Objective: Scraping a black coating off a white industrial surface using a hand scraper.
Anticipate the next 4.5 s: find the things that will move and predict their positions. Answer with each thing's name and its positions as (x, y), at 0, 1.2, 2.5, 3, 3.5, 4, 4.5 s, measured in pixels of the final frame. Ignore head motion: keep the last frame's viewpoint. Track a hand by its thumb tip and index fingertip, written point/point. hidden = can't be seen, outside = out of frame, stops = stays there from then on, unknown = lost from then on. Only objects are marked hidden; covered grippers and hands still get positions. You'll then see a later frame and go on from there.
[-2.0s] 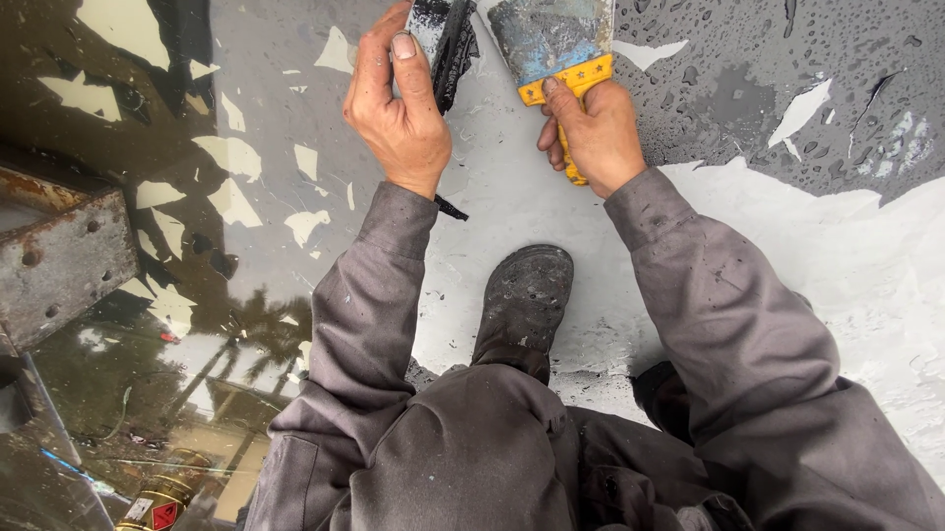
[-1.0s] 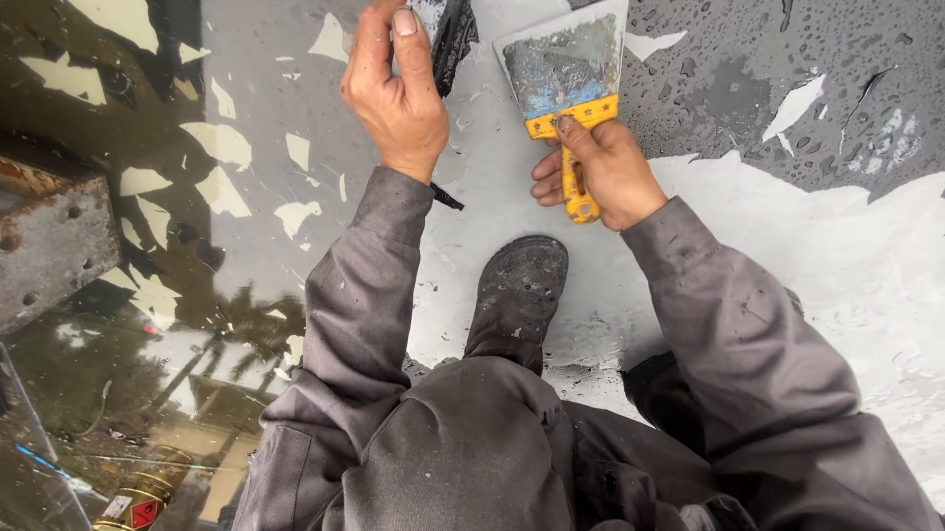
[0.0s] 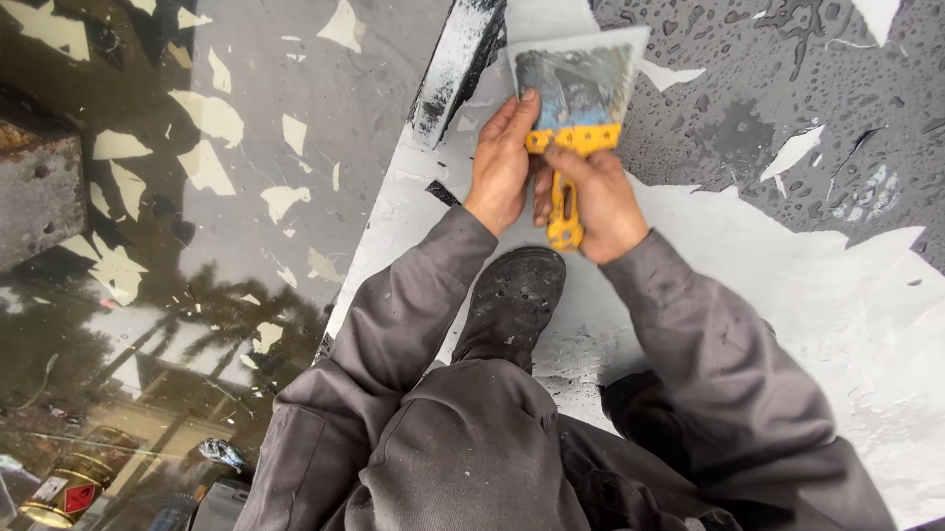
yellow-handled scraper: (573, 130) (528, 164) (531, 160) (549, 180) (547, 159) (543, 159) (593, 118)
left hand: (524, 97)/(543, 107) (503, 112)/(512, 138) (510, 104)/(509, 129) (517, 132)/(530, 146) (510, 118)/(527, 129) (512, 115)/(519, 142) (554, 78)/(571, 88)
right hand: (552, 151)/(537, 161) (525, 166)/(507, 199) (527, 160)/(507, 191) (537, 183)/(518, 206) (536, 165)/(517, 192) (535, 163)/(518, 190) (582, 129)/(565, 156)

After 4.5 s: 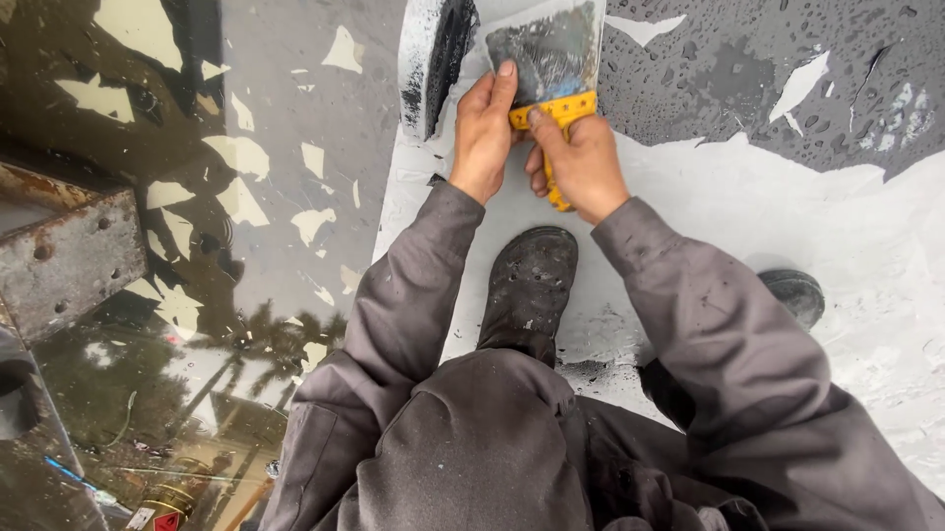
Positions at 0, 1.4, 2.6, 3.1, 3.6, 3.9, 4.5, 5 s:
yellow-handled scraper: (551, 100) (538, 163) (600, 260) (586, 254) (575, 223) (624, 191) (652, 199) (610, 56)
pointed black coating flake: hidden hidden hidden hidden (607, 153) (599, 126) (614, 138) (566, 120)
left hand: (504, 66)/(528, 73) (494, 154)/(515, 166) (577, 241)/(576, 250) (573, 220)/(571, 242) (564, 180)/(554, 204) (590, 164)/(590, 182) (594, 145)/(590, 166) (556, 151)/(552, 176)
right hand: (538, 113)/(527, 143) (529, 183)/(532, 206) (601, 267)/(570, 284) (579, 254)/(555, 270) (561, 217)/(528, 230) (614, 199)/(590, 223) (646, 230)/(619, 231) (623, 96)/(606, 117)

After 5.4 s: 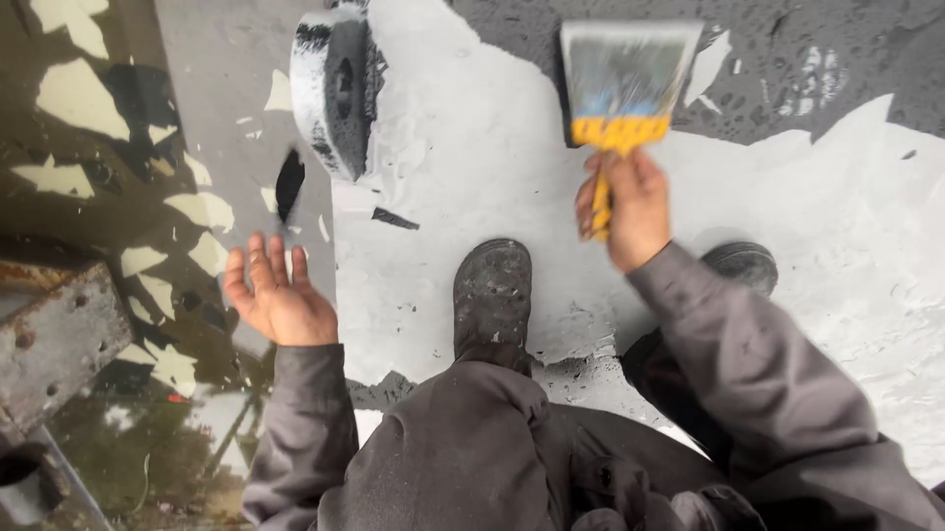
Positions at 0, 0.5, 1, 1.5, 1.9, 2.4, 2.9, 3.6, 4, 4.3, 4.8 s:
yellow-handled scraper: (620, 121) (590, 210) (588, 203) (594, 188) (598, 177) (605, 160) (602, 136) (655, 93) (600, 165) (563, 202) (595, 163)
small black coating chip: hidden hidden hidden hidden hidden hidden hidden (698, 44) (615, 105) (552, 140) (357, 189)
left hand: (257, 251)/(258, 247) (581, 194)/(577, 196) (575, 187)/(577, 185) (576, 171)/(579, 168) (583, 157)/(583, 159) (591, 142)/(594, 142) (582, 153)/(587, 155) (643, 95)/(641, 105) (554, 172)/(542, 152) (569, 167)/(558, 78) (344, 178)/(342, 174)
right hand: (610, 156)/(593, 167) (588, 231)/(569, 240) (580, 230)/(567, 239) (583, 211)/(570, 224) (588, 199)/(575, 213) (599, 185)/(587, 204) (601, 167)/(586, 182) (655, 129)/(634, 139) (609, 200)/(596, 212) (578, 231)/(567, 236) (593, 204)/(583, 217)

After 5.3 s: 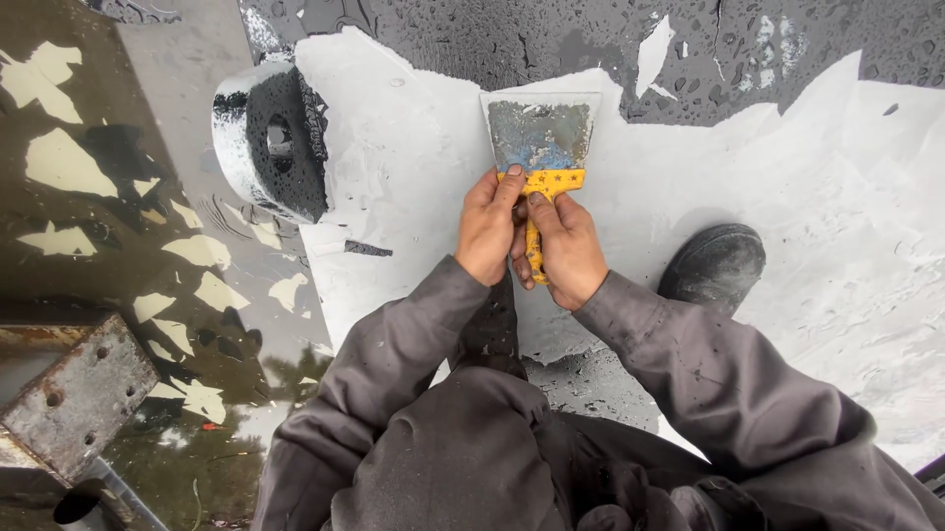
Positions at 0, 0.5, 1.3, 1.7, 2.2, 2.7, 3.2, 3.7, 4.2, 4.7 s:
yellow-handled scraper: (540, 171) (541, 154) (521, 105) (413, 70) (279, 5) (387, 68) (337, 9) outside outside outside
large curled black coating strip: hidden hidden (508, 64) (437, 42) hidden hidden hidden hidden hidden hidden
left hand: (514, 172)/(526, 185) (516, 159)/(525, 175) (288, 194)/(255, 167) (185, 98)/(140, 74) (162, 103)/(113, 75) (165, 93)/(161, 80) (167, 97)/(152, 80) (173, 110)/(124, 80) (172, 111)/(131, 75) (144, 107)/(103, 94)
right hand: (537, 198)/(524, 214) (533, 189)/(525, 202) (523, 137)/(523, 157) (422, 94)/(427, 116) outside/(267, 15) (406, 86)/(419, 113) (356, 29)/(384, 57) outside outside (309, 9)/(330, 20)

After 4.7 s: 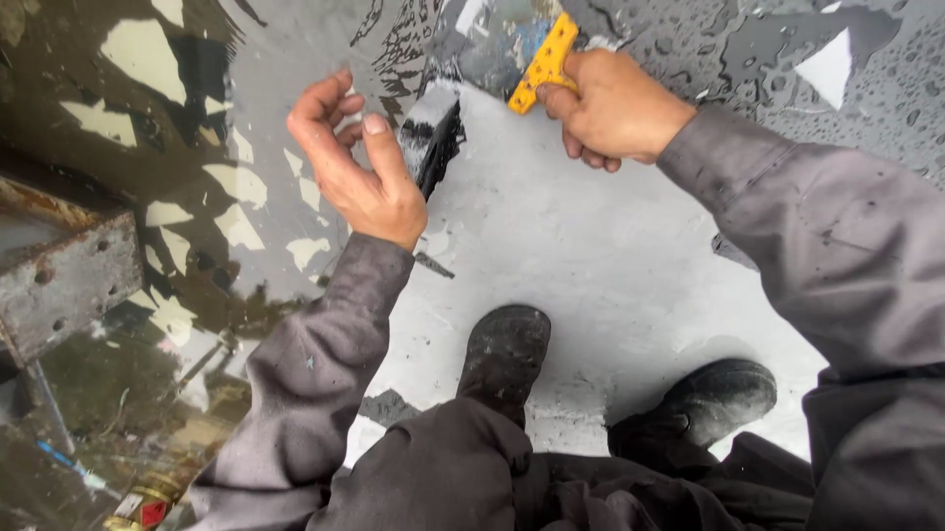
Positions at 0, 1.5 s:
yellow-handled scraper: (534, 59) (550, 34)
left hand: (373, 116)/(340, 85) (383, 126)/(360, 82)
right hand: (544, 89)/(547, 98) (570, 44)/(591, 70)

